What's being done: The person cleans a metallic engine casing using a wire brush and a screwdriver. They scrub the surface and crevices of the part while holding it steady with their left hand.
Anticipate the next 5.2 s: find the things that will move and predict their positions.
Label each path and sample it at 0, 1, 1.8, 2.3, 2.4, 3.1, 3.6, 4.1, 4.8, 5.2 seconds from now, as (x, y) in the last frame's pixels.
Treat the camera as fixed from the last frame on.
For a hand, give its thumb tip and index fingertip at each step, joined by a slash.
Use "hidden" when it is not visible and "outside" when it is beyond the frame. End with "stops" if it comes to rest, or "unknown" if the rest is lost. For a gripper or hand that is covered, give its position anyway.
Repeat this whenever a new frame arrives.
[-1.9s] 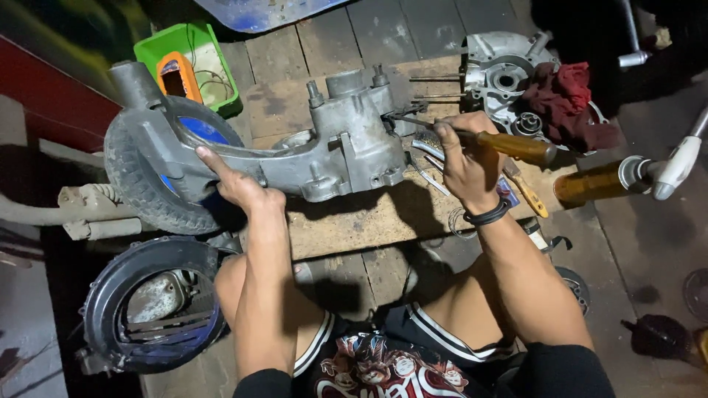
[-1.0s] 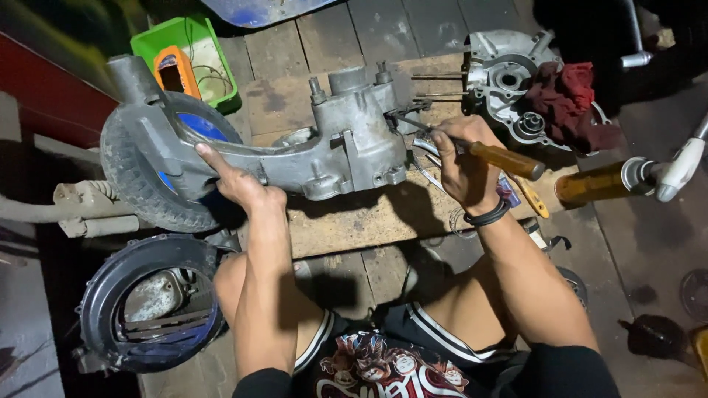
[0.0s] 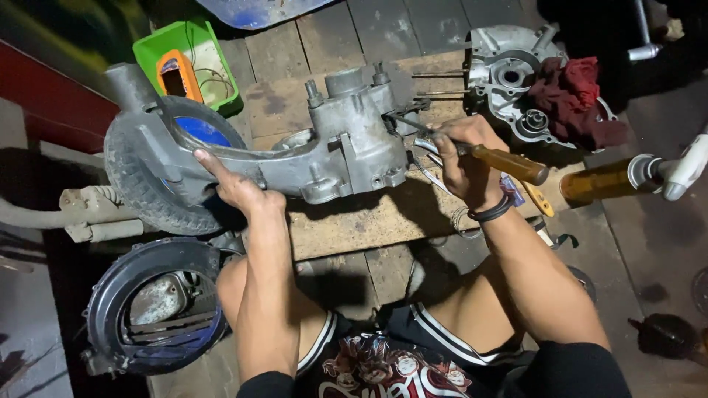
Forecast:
long gray engine casing: (303, 165) (305, 169) (313, 179) (311, 176) (312, 175) (313, 174) (313, 177) stops
amber-handled screwdriver: (478, 151) (469, 148) (471, 154) (449, 159) (446, 163) (522, 133) (435, 111) (422, 110) stops
left hand: (199, 120)/(225, 154) (197, 128)/(221, 153) (216, 147)/(229, 156) (216, 147)/(226, 157) (217, 148)/(228, 157) (214, 144)/(231, 155) (213, 147)/(231, 158) (214, 144)/(232, 157) (213, 147)/(234, 159) (216, 149)/(239, 162)
right hand: (436, 135)/(434, 138) (433, 135)/(430, 138) (434, 144)/(434, 146) (421, 148)/(423, 143) (418, 150)/(419, 149) (491, 119)/(475, 124) (417, 133)/(428, 134) (415, 133)/(418, 136) (414, 129)/(423, 133) (416, 127)/(425, 129)

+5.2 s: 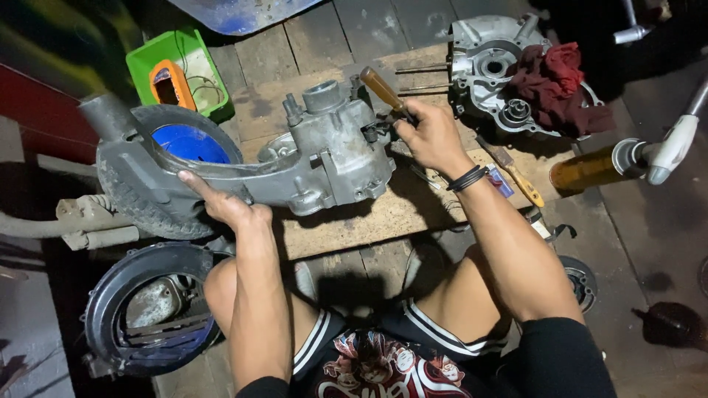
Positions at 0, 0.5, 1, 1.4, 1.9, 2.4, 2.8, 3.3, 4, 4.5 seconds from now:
amber-handled screwdriver: (400, 107) (418, 103) (418, 110) (415, 102) (405, 123) (416, 100) (394, 120) (395, 110) (430, 92) (408, 96)
right hand: (393, 123)/(401, 125) (409, 119)/(417, 113) (413, 117)/(414, 110) (399, 118)/(412, 119) (398, 135)/(404, 130) (396, 117)/(411, 112) (389, 134)/(401, 134) (381, 136)/(384, 139) (410, 112)/(423, 116) (393, 114)/(402, 113)

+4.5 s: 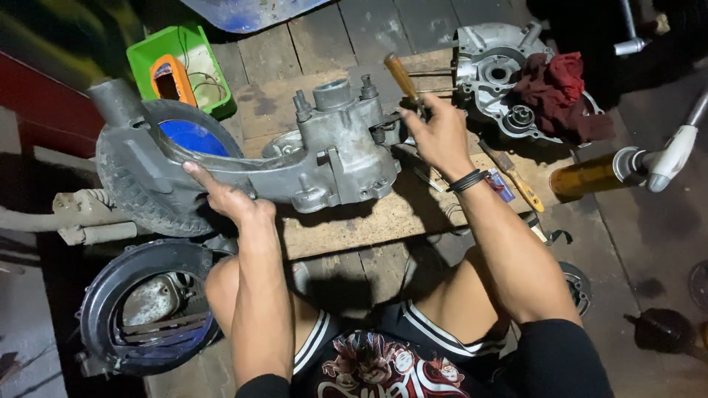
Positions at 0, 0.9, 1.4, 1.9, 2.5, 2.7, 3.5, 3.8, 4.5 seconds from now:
amber-handled screwdriver: (415, 98) (509, 91) (504, 98) (499, 98) (497, 97) (479, 102) (487, 102) (484, 101) (480, 101)
right hand: (399, 117)/(409, 116) (510, 80)/(483, 94) (498, 89)/(481, 96) (490, 89)/(476, 98) (486, 90)/(473, 98) (473, 94)/(460, 101) (479, 92)/(469, 100) (476, 90)/(464, 98) (475, 91)/(458, 102)

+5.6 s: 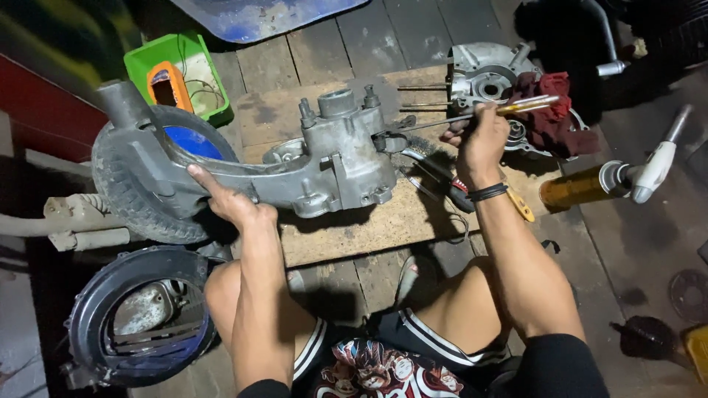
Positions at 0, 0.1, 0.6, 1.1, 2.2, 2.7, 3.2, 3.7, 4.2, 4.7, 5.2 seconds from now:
amber-handled screwdriver: (485, 113) (482, 112) (479, 114) (484, 113) (479, 119) (433, 161) (439, 167) (434, 170) (420, 178) (428, 176) (409, 173)
right hand: (483, 104)/(467, 113) (477, 102)/(461, 111) (473, 103)/(460, 114) (477, 104)/(462, 113) (466, 111)/(455, 119) (419, 158)/(419, 158) (423, 155)/(423, 161) (417, 159)/(416, 164) (408, 166)/(414, 173) (415, 163)/(415, 172) (396, 162)/(403, 174)

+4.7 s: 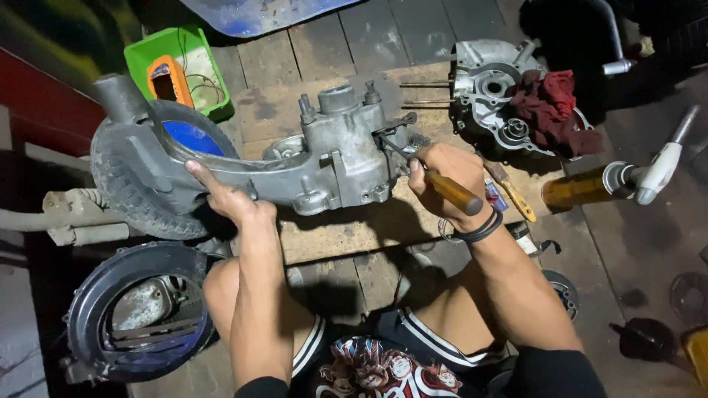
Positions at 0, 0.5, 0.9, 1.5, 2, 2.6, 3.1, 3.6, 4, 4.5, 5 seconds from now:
amber-handled screwdriver: (429, 175) (410, 172) (413, 177) (435, 171) (434, 180) (429, 184) (426, 186) (435, 170) (487, 154) (478, 127) (507, 127)
right hand: (416, 162)/(416, 171) (397, 161)/(404, 173) (402, 167)/(408, 178) (421, 160)/(429, 168) (420, 165)/(422, 173) (412, 172)/(414, 174) (409, 171)/(412, 176) (416, 159)/(416, 156) (466, 142)/(460, 143) (444, 126)/(438, 126) (477, 122)/(468, 123)

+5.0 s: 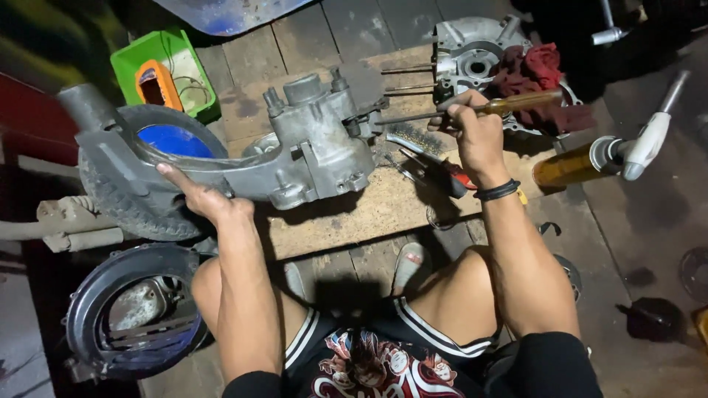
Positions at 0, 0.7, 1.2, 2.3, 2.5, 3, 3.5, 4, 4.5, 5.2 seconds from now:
amber-handled screwdriver: (481, 108) (403, 177) (403, 174) (416, 139) (399, 146) (421, 147) (391, 154) (416, 147) (415, 144) (462, 133)
left hand: (160, 146)/(187, 153) (160, 148)/(180, 155) (158, 139)/(179, 152) (156, 147)/(188, 155) (154, 146)/(187, 157) (148, 138)/(186, 156) (149, 131)/(186, 157) (155, 143)/(188, 166) (154, 146)/(187, 183) (152, 159)/(194, 173)
right hand: (450, 105)/(443, 107) (382, 170)/(392, 170) (381, 163)/(383, 165) (389, 140)/(387, 136) (380, 139)/(381, 141) (392, 141)/(391, 142) (371, 145)/(372, 147) (390, 137)/(390, 142) (387, 135)/(384, 137) (434, 109)/(427, 103)

